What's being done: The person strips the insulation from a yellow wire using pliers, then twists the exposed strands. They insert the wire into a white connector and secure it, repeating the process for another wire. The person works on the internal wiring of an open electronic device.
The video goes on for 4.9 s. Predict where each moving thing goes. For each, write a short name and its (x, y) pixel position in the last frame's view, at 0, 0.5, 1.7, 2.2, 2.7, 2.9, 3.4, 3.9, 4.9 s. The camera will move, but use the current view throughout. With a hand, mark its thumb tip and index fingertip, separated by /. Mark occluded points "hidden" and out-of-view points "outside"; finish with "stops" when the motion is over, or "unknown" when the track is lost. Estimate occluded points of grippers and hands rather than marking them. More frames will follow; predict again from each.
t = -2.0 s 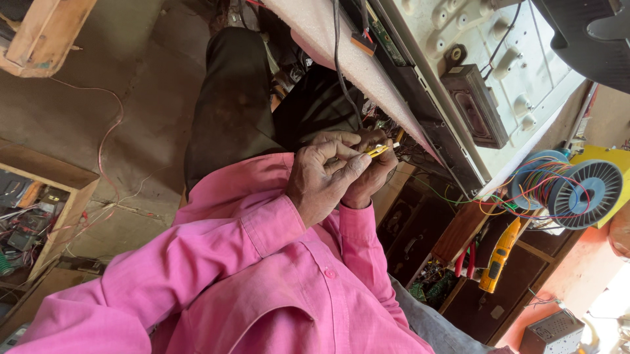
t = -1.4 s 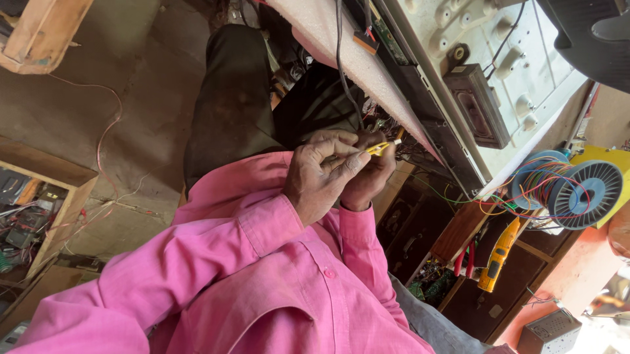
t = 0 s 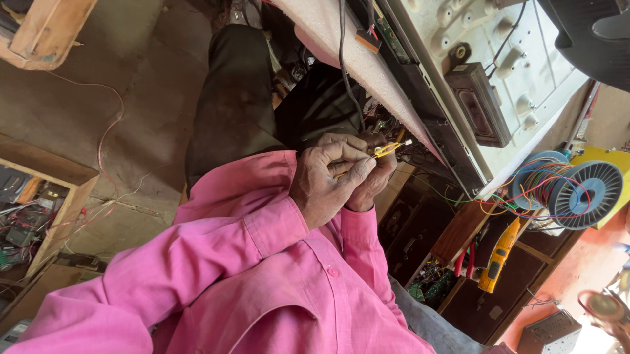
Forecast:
long yellow wire with white connector: (384, 150) (382, 149) (384, 148) (387, 147) (389, 146) (389, 147) (383, 131) (382, 115) (364, 126)
short yellow wire with connector: hidden hidden hidden hidden hidden hidden (398, 150) (367, 338) hidden
left hand: (369, 166)/(366, 164) (366, 163)/(361, 160) (367, 163)/(366, 160) (370, 165)/(368, 162) (372, 164)/(370, 160) (372, 163)/(371, 160) (366, 147)/(365, 145) (364, 129)/(365, 127) (345, 148)/(344, 141)
right hand: (397, 140)/(366, 138) (390, 143)/(362, 137) (374, 137)/(370, 129) (372, 145)/(380, 126) (374, 140)/(373, 129) (380, 140)/(373, 130) (422, 153)/(394, 139) (390, 341)/(387, 327) outside/(343, 343)

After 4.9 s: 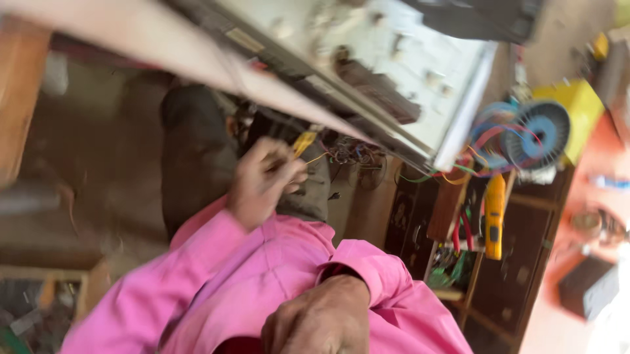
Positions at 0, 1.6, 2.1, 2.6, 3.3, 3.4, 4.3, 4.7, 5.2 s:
long yellow wire with white connector: (303, 145) hidden (258, 186) (254, 146) outside outside outside outside outside

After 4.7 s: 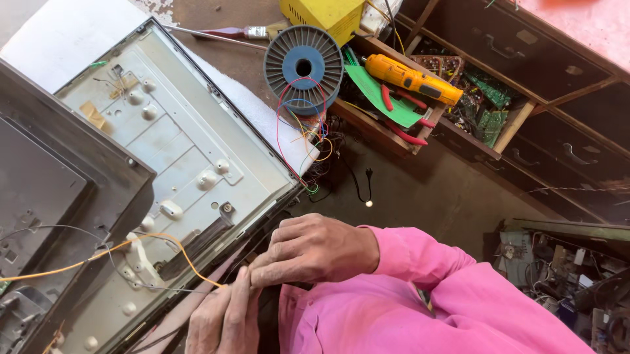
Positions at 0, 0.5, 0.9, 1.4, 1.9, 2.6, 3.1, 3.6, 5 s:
long yellow wire with white connector: (123, 244) (116, 250) (107, 250) (124, 241) (121, 240) (131, 237) (81, 247) (103, 236) (200, 266)
thin black wire: (110, 256) (132, 263) (146, 267) (157, 263) (135, 253) (146, 249) (142, 242) (139, 235) hidden
left hand: (249, 280)/(244, 274) (252, 293)/(241, 281) (249, 289)/(229, 285) (247, 286)/(238, 278) (242, 288)/(228, 278) (229, 278)/(218, 288) (221, 262)/(218, 260) (235, 257)/(232, 257) (200, 228)/(193, 228)
right hand: (277, 286)/(255, 281) (270, 272)/(263, 260) (262, 273)/(261, 253) (252, 292)/(240, 287) (250, 302)/(230, 299) (224, 290)/(218, 300) (260, 236)/(250, 226) (246, 253)/(229, 249) unknown

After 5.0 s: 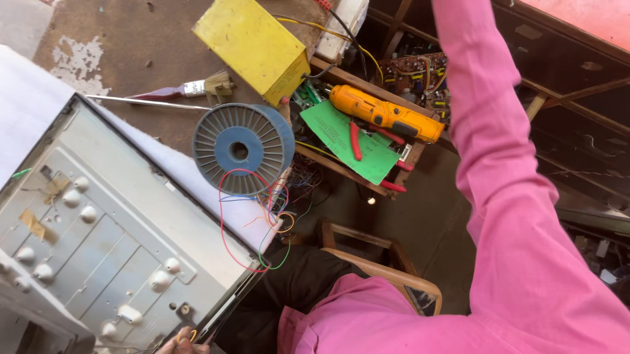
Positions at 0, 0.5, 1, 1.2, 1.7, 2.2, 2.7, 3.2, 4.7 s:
long yellow wire with white connector: (193, 335) outside outside outside outside stops
thin black wire: hidden hidden (96, 333) (93, 331) (122, 324) (110, 332) (98, 340) (104, 329) (154, 328)
small red-handled cutting pliers: (364, 136) (364, 136) (364, 136) (364, 136) (364, 136) (364, 136) (364, 136) (364, 136) (402, 247)
left hand: (183, 310)/(176, 311) (218, 310)/(209, 307) (206, 329)/(190, 331) (198, 335)/(182, 336) (183, 338)/(174, 333) (179, 352)/(170, 345) (167, 350)/outside (155, 335)/(149, 349) (333, 177)/(333, 154)

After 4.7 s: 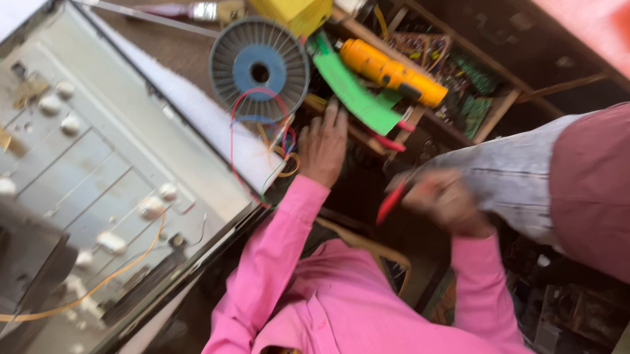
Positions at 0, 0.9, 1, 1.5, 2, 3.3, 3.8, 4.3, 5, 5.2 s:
small red-handled cutting pliers: (396, 199) (406, 157) (400, 165) (378, 177) (353, 203) (377, 157) (370, 160) (373, 148) (375, 127) (374, 112)
yellow insulation sleeve: (315, 101) (347, 130) (354, 168) (336, 198) (318, 219) (359, 137) (363, 141) (366, 131) (364, 107) (348, 122)
left hand: (337, 131)/(339, 109) (348, 156)/(352, 131) (347, 183)/(345, 155) (306, 226)/(308, 195) (289, 242)/(301, 227) (341, 161)/(348, 149) (342, 159)/(346, 152) (342, 144)/(349, 143) (347, 120)/(350, 122) (342, 123)/(345, 121)
right hand: (405, 203)/(396, 198) (384, 165)/(376, 162) (378, 173)/(372, 160) (346, 194)/(349, 178) (324, 221)/(323, 198) (371, 168)/(363, 138) (365, 170)/(364, 142) (369, 156)/(367, 128) (362, 134)/(381, 126) (367, 121)/(391, 121)

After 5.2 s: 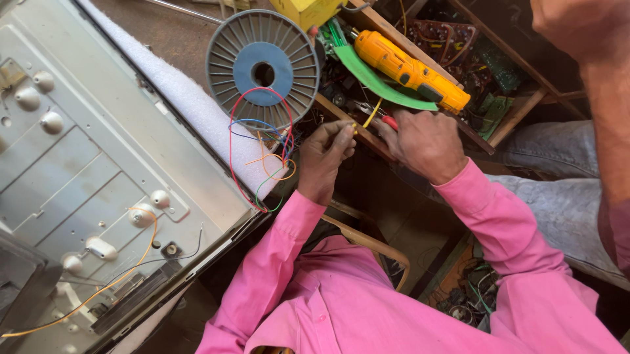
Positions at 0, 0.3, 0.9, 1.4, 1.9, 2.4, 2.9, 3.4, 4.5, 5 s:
small red-handled cutting pliers: (384, 118) (388, 126) (389, 213) (307, 259) (283, 300) (282, 297) (279, 297) (278, 294) stops
yellow insulation sleeve: (355, 127) (355, 150) (340, 226) (258, 293) (245, 302) (247, 301) (246, 300) (246, 299) (240, 298) (236, 301)
left hand: (348, 128)/(352, 125) (349, 155)/(346, 147) (335, 240)/(333, 221) (263, 303)/(262, 292) (245, 310)/(237, 298) (248, 308)/(238, 298) (246, 307)/(237, 299) (243, 305)/(235, 298) (240, 304)/(232, 298) (234, 306)/(225, 300)
right hand: (376, 127)/(401, 128) (381, 137)/(404, 130) (350, 225)/(357, 213) (296, 277)/(288, 262) (282, 313)/(278, 308) (281, 311)/(275, 305) (278, 311)/(273, 305) (277, 306)/(272, 305) (272, 301)/(276, 302) (267, 300)/(274, 302)

